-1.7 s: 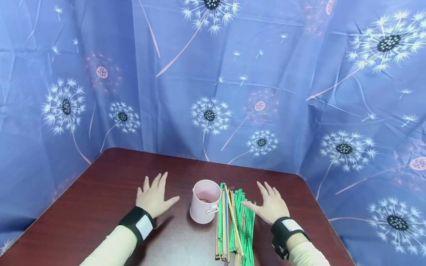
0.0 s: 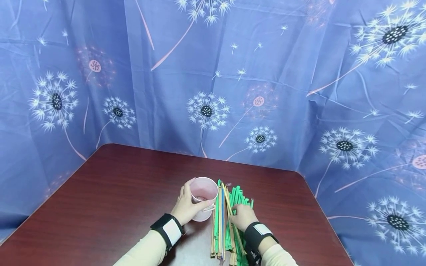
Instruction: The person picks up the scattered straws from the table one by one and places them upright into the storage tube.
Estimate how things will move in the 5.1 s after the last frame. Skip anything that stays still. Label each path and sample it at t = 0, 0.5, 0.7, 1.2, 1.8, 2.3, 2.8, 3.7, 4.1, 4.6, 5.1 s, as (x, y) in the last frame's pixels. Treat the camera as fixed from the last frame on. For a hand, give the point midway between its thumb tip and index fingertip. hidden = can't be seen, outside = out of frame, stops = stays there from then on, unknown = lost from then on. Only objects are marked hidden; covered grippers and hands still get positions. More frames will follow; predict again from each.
yellow straw in clear wrapper: (234, 220) (234, 193) (236, 179) (246, 161) (240, 163) (230, 169) (224, 172) (211, 171) stops
right hand: (234, 213) (237, 199) (238, 190) (242, 169) (235, 171) (226, 178) (222, 183) (233, 187) (249, 201) (256, 218) (255, 207)

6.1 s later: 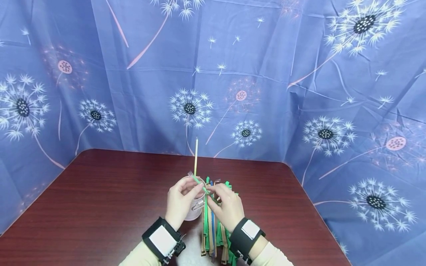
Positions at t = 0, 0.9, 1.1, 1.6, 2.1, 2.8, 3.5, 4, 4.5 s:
green straw in clear wrapper: (207, 191) (188, 170) (181, 165) (177, 165) (175, 166) (178, 174) (175, 180) (168, 177) (168, 177)
green paper-wrapped straw: hidden hidden hidden (235, 227) (238, 229) (239, 230) (239, 230) (230, 214) (212, 203)
left hand: (203, 182) (178, 162) (171, 157) (164, 156) (159, 154) (170, 158) (169, 166) (173, 181) (200, 191)
right hand: (209, 193) (232, 202) (234, 206) (238, 209) (239, 209) (239, 209) (239, 208) (233, 198) (213, 200)

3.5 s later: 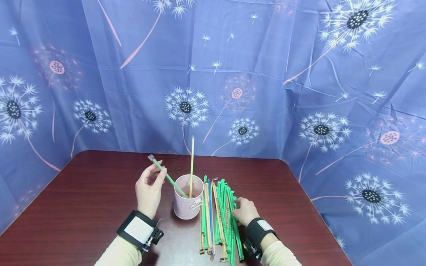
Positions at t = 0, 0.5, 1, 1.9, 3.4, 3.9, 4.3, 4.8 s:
green paper-wrapped straw: (237, 228) (228, 212) (209, 201) (191, 190) (175, 190) (175, 192) (172, 190) (170, 190)
left hand: (165, 165) (170, 181) (197, 190) (187, 180) (176, 184) (176, 188) (170, 189) (182, 198)
right hand: (236, 205) (230, 196) (210, 198) (208, 202) (236, 217) (237, 219) (238, 223) (234, 212)

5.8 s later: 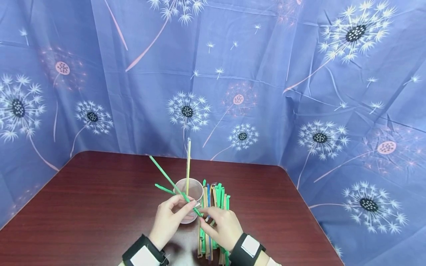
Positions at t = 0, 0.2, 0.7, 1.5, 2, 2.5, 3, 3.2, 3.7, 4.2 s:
green paper-wrapped straw: (196, 211) (192, 207) (177, 187) (167, 186) (172, 189) (172, 187) stops
green paper-wrapped straw: hidden hidden hidden (229, 230) (229, 230) (234, 229) (231, 218) (224, 208) (201, 204) (193, 207)
left hand: (197, 202) (193, 198) (163, 180) (158, 180) (172, 187) (169, 186) (173, 194) (179, 196) (188, 198) (191, 200)
right hand: (202, 216) (204, 214) (225, 210) (229, 225) (230, 225) (234, 222) (233, 212) (226, 206) (207, 212) (202, 216)

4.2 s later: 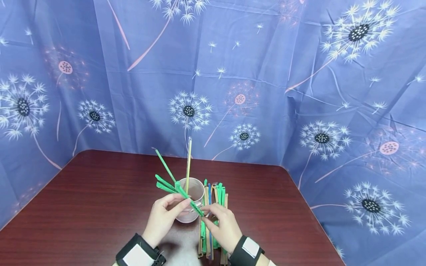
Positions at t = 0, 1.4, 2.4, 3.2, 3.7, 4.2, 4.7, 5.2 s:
green paper-wrapped straw: (194, 206) (160, 186) (175, 192) (173, 189) stops
green paper-wrapped straw: hidden (222, 218) (227, 223) (217, 202) (202, 208) (197, 208) (185, 198) (161, 188)
left hand: (192, 200) (146, 181) (173, 193) (189, 206) (198, 205) (196, 204) (183, 195) (156, 185)
right hand: (203, 215) (224, 220) (230, 221) (222, 211) (209, 215) (207, 217) (215, 221) (222, 222)

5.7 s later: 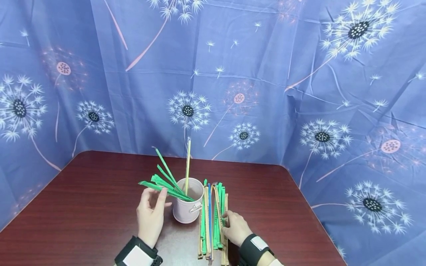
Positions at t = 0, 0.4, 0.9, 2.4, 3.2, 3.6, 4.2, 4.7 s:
green paper-wrapped straw: (166, 191) (172, 194) (174, 195) (172, 194) (172, 194) hidden hidden hidden
brown paper-wrapped straw: (226, 231) (226, 231) (228, 229) (208, 208) (195, 209) (178, 195) (159, 190) (164, 191)
left hand: (165, 189) (174, 198) (177, 202) (195, 204) (191, 199) (171, 190) (150, 184) (162, 187)
right hand: (224, 223) (229, 219) (230, 223) (212, 215) (204, 218) (215, 218) (225, 222) (228, 222)

